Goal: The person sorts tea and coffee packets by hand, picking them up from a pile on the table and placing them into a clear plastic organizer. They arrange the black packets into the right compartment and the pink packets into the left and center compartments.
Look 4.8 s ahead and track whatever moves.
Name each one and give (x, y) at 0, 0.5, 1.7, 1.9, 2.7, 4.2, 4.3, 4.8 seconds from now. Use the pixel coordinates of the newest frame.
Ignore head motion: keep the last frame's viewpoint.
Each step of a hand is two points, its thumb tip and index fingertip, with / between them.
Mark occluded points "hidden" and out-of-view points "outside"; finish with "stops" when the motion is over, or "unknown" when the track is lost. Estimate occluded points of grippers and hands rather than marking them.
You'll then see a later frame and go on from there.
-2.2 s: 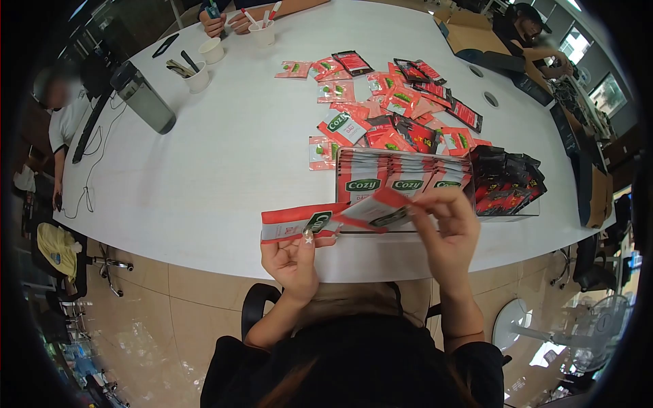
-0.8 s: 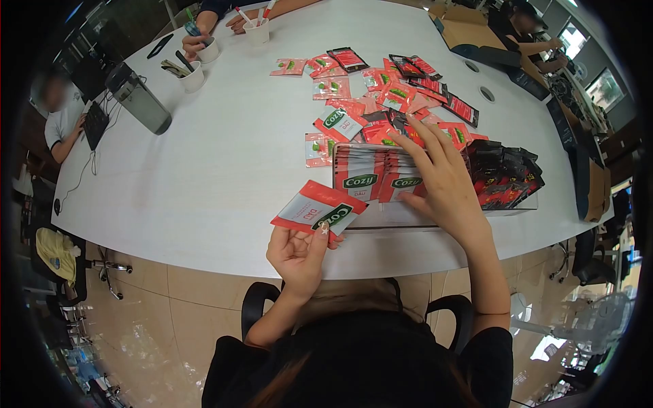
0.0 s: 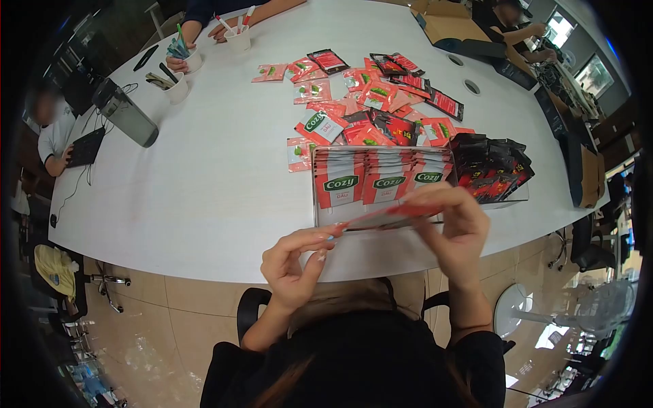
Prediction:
red and white Cozy tea packet: (383, 216) (430, 183) stops
black and red coffee packet: (396, 129) (396, 129) (396, 129) (396, 129) (396, 129) (408, 133) (408, 134) (407, 121)
left hand: (323, 255)/(322, 233) outside (342, 234)/(346, 207) (339, 233)/(346, 208) (310, 161)/(323, 141) (386, 145)/(398, 123) (388, 142)/(401, 120) (394, 126)/(397, 117)
right hand: (407, 226)/(417, 202) (439, 194)/(423, 164) (390, 237)/(394, 201) (391, 236)/(394, 202) (405, 226)/(413, 218) (415, 229)/(417, 221) stops

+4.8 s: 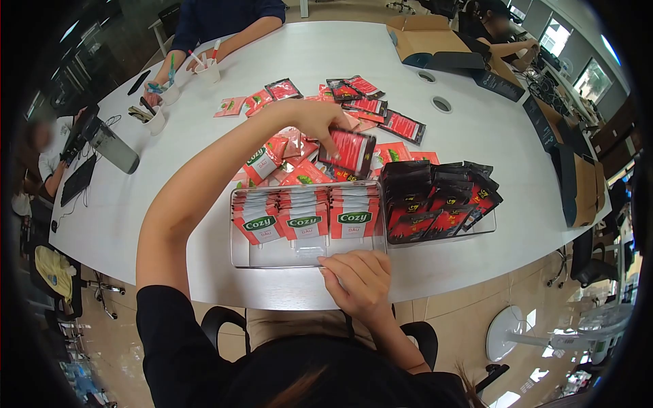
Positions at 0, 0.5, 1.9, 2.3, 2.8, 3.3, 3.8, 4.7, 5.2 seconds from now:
black and red coffee packet: (348, 151) (354, 152) (396, 92) (266, 278) (298, 307) (321, 296) (324, 298) (325, 292) (321, 293)
black and red coffee packet: (402, 125) (402, 125) (419, 104) (298, 265) (355, 310) (502, 206) (484, 207) (447, 221) (447, 221)
black and red coffee packet: (329, 158) (330, 160) (407, 106) (292, 263) (306, 303) (353, 307) (355, 314) (363, 310) (350, 321)
left hand: (331, 158)/(339, 147) (335, 158)/(347, 143) (384, 102)/(380, 88) (263, 253)/(311, 252) (300, 290)/(334, 285) (320, 305)/(330, 276) (322, 309)/(333, 280) (323, 310)/(336, 281) (318, 309)/(332, 277)
right hand: (328, 269)/(326, 262) (323, 271)/(325, 262) (328, 273)/(327, 264) (335, 301)/(367, 270) (365, 305)/(380, 295) (508, 200)/(513, 197) (477, 214)/(490, 169) (482, 197)/(480, 152) (364, 311)/(352, 299)

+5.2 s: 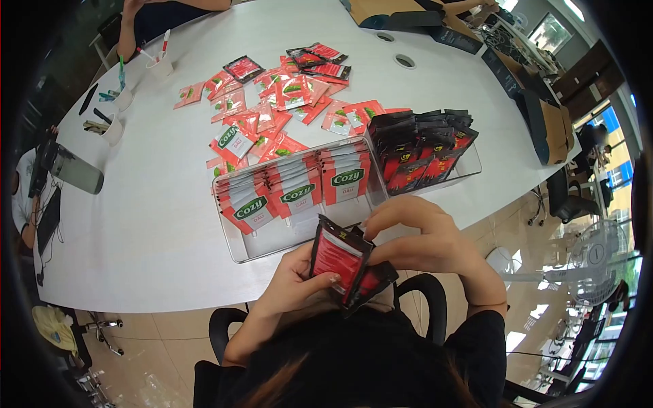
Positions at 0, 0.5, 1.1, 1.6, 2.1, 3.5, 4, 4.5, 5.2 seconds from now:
black and red coffee packet: (339, 260) (340, 259) (340, 259) (340, 259) (340, 259) (346, 258) (412, 264) (476, 157) (457, 145)
black and red coffee packet: (373, 282) (502, 144) (490, 148) (492, 154) (505, 147) (454, 165) (454, 165) (454, 165) hidden
right hand: (389, 267)/(377, 255) (519, 148)/(521, 144) (506, 146)/(509, 138) (513, 161)/(511, 160) (520, 148)/(527, 138) (481, 138)/(476, 106) (427, 259)/(422, 241) (492, 156)/(494, 145) (463, 165)/(450, 105)

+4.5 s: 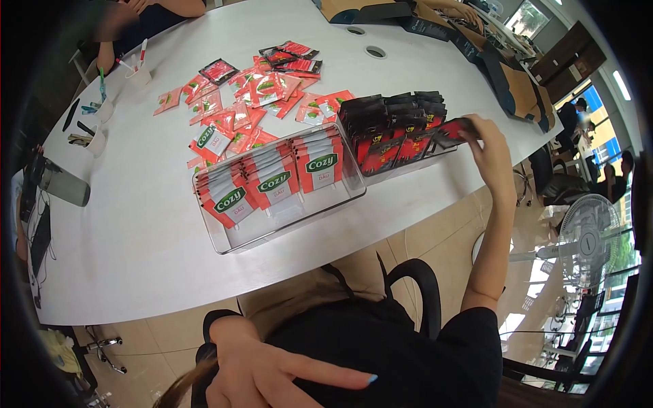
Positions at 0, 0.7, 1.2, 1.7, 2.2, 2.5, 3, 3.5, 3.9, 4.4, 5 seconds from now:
clear plastic organizer with tea packets: (279, 188) (279, 188) (279, 188) (279, 188) (274, 187) (282, 202) stops
black and red coffee packet: (449, 134) (429, 124) (423, 123) (425, 130) hidden hidden hidden hidden hidden hidden hidden
red and white Cozy tea packet: (211, 141) (211, 141) (211, 141) (211, 141) (211, 141) (211, 141) (197, 127) (178, 107) stops
small pink tea packet: (197, 165) (197, 165) (197, 165) (197, 165) (197, 165) (212, 169) (227, 141) (238, 135) (251, 126) (231, 90) (245, 81)
left hand: outside (329, 241)/(335, 218) (328, 240)/(334, 219) (324, 244)/(332, 228) (171, 243)/(166, 224) (194, 193)/(196, 169) (202, 173)/(208, 146) (234, 153)/(230, 117) (242, 145)/(248, 120) (224, 94)/(228, 69) (242, 98)/(235, 81)
right hand: (465, 131)/(466, 120) (439, 145)/(419, 87) (433, 140)/(419, 95) (451, 124)/(432, 82) (310, 227)/(315, 209) (307, 244)/(327, 227) (307, 242)/(322, 225) (308, 239)/(322, 224) stops

